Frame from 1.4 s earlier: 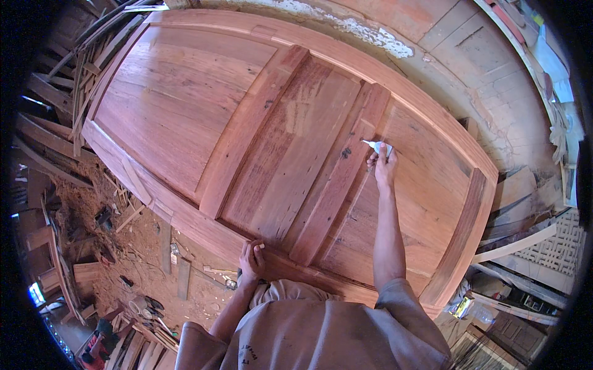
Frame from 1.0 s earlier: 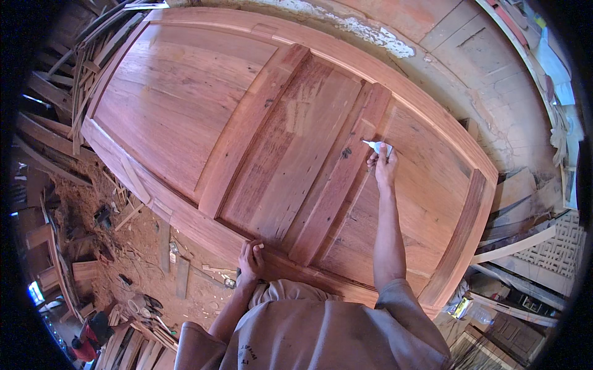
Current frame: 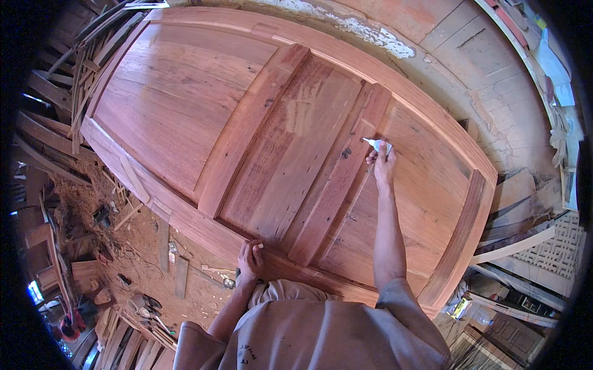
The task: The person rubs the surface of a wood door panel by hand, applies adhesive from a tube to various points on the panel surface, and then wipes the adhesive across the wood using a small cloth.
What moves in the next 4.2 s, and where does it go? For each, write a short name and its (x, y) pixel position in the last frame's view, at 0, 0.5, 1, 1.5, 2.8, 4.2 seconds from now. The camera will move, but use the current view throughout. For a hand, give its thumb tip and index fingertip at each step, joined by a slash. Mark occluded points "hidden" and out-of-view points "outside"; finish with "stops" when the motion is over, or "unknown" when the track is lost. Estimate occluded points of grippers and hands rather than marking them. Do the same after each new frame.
small white glue bottle: (381, 145) (379, 145) (373, 141) (311, 99) (298, 83) (298, 83)
small white cap: (260, 246) (260, 246) (256, 240) (206, 200) (209, 204) hidden
left hand: (255, 246)/(258, 243) (255, 246)/(259, 243) (248, 241)/(250, 236) (200, 202)/(202, 199) (202, 202)/(206, 205) unknown
right hand: (383, 142)/(377, 144) (382, 141)/(376, 144) (379, 140)/(371, 140) (316, 96)/(311, 100) (296, 77)/(295, 84) (295, 77)/(296, 85)

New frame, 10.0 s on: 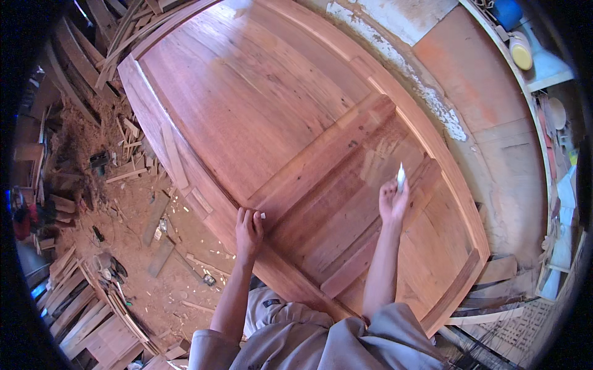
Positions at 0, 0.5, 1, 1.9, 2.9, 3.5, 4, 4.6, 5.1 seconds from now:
small white glue bottle: (401, 178) (360, 258) (370, 274) (368, 330) (379, 336) (404, 257) (408, 200) (399, 199) (399, 199)
small white cap: (262, 216) (263, 211) (230, 283) (244, 322) hidden (232, 285) (271, 248) (270, 244) (266, 244)
left hand: (257, 212)/(257, 215) (257, 208)/(257, 210) (221, 282)/(232, 285) (241, 322)/(242, 319) (262, 323)/(266, 320) (226, 287)/(226, 279) (272, 256)/(270, 245) (272, 255)/(275, 248) (269, 255)/(274, 249)
right hand: (407, 179)/(400, 174) (368, 258)/(358, 259) (378, 276)/(368, 273) (376, 332)/(370, 329) (384, 339)/(378, 336) (411, 260)/(403, 256) (412, 199)/(406, 198) (399, 196)/(397, 197) (398, 195)/(396, 198)

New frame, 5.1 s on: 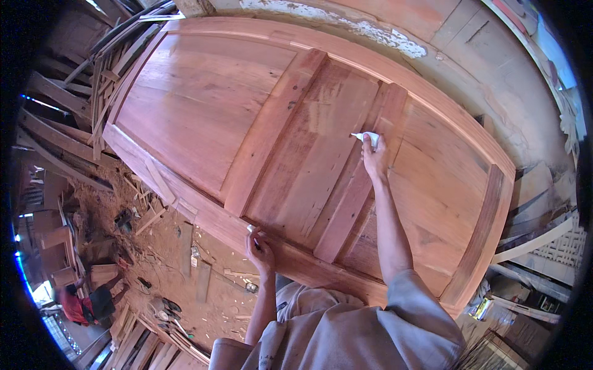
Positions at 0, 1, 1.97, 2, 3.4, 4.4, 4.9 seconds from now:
small white glue bottle: (369, 139) (369, 135) (370, 130) (370, 130) (373, 127) stops
right hand: (365, 135)/(366, 139) (365, 131)/(368, 134) (367, 127)/(369, 130) (366, 127)/(368, 130) (369, 123)/(370, 126) (371, 119)/(373, 123) (371, 118)/(374, 123)

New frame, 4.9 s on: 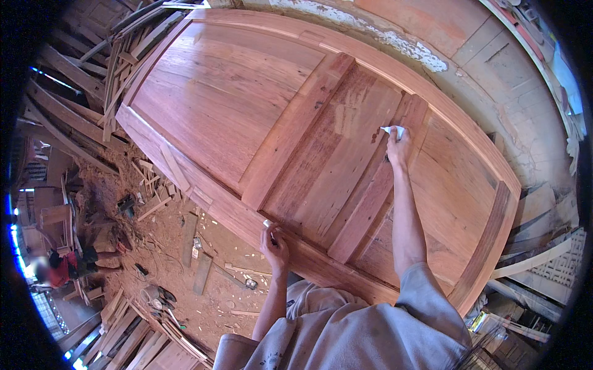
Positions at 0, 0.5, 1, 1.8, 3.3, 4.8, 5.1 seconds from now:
small white glue bottle: (396, 131) (396, 129) (397, 128) (399, 126) (400, 124) stops
right hand: (392, 126)/(395, 131) (393, 123)/(395, 128) (395, 122)/(397, 128) (397, 120)/(399, 126) (398, 117)/(400, 123) stops

